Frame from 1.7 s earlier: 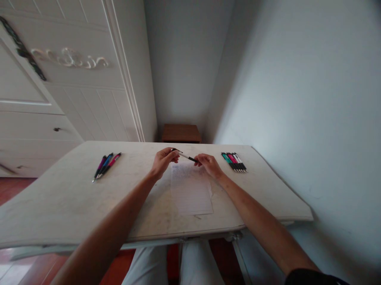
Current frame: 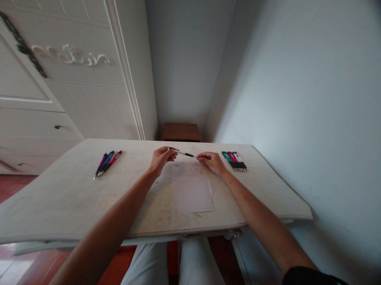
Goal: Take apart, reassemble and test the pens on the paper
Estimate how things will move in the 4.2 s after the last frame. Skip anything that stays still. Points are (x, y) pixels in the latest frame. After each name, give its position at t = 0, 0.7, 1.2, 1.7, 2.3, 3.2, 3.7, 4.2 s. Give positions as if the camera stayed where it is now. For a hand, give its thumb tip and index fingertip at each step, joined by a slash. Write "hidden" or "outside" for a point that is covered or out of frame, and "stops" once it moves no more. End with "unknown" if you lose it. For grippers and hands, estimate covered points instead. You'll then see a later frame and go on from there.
left hand: (176, 150)/(175, 152) (181, 154)/(178, 152) (178, 148)/(179, 151) (180, 150)/(176, 144) (178, 148)/(178, 150) (180, 153)/(181, 151) (179, 151)/(179, 156) (178, 158)/(180, 159)

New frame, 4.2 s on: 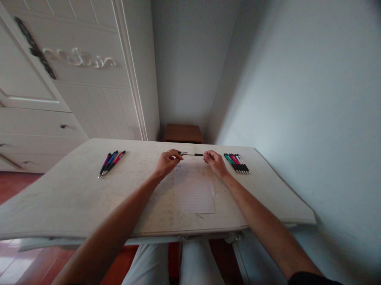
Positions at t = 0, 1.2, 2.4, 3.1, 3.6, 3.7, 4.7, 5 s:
white pen with black grip: (191, 154) (192, 158) (193, 158) (192, 158) (186, 157) (184, 157) (172, 166) (171, 166)
small silver pen tip cone: (205, 155) hidden hidden hidden hidden (195, 168) (177, 181) (177, 181)
left hand: (181, 159)/(182, 160) (183, 159)/(186, 158) (181, 150)/(179, 165) (182, 151)/(181, 161) (178, 146)/(180, 150) (175, 144)/(179, 150) (169, 148)/(171, 150) (167, 148)/(171, 150)
right hand: (204, 154)/(205, 158) (206, 157)/(206, 160) (206, 151)/(206, 165) (211, 150)/(204, 162) (197, 164)/(196, 169) (198, 164)/(195, 168) (197, 162)/(198, 171) (198, 162)/(198, 171)

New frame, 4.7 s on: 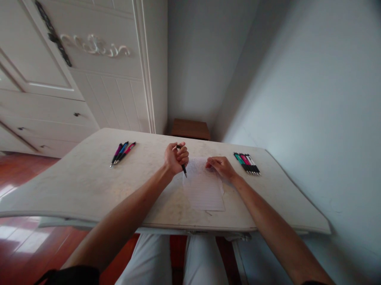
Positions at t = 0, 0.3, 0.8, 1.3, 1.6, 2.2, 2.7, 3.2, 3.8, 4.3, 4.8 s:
left hand: (180, 142)/(182, 145) (177, 143)/(182, 144) (180, 144)/(182, 146) (178, 144)/(180, 145) (179, 145)/(180, 147) (179, 145)/(180, 145) (176, 145)/(176, 147) (174, 145)/(174, 148) (175, 146)/(174, 149) (173, 145)/(174, 148) (175, 147)/(179, 143)

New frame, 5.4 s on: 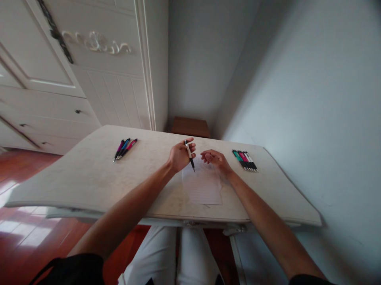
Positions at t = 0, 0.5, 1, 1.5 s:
white pen with black grip: (190, 155) (198, 152) (223, 151) (217, 154)
small silver pen tip cone: (195, 170) (201, 164) (208, 158) (207, 165)
left hand: (189, 145)/(192, 139) (197, 145)/(198, 140) (197, 160)/(201, 157) (198, 161)/(201, 160)
right hand: (206, 155)/(201, 156) (202, 161)/(203, 163) (211, 155)/(213, 156) (208, 160)/(210, 162)

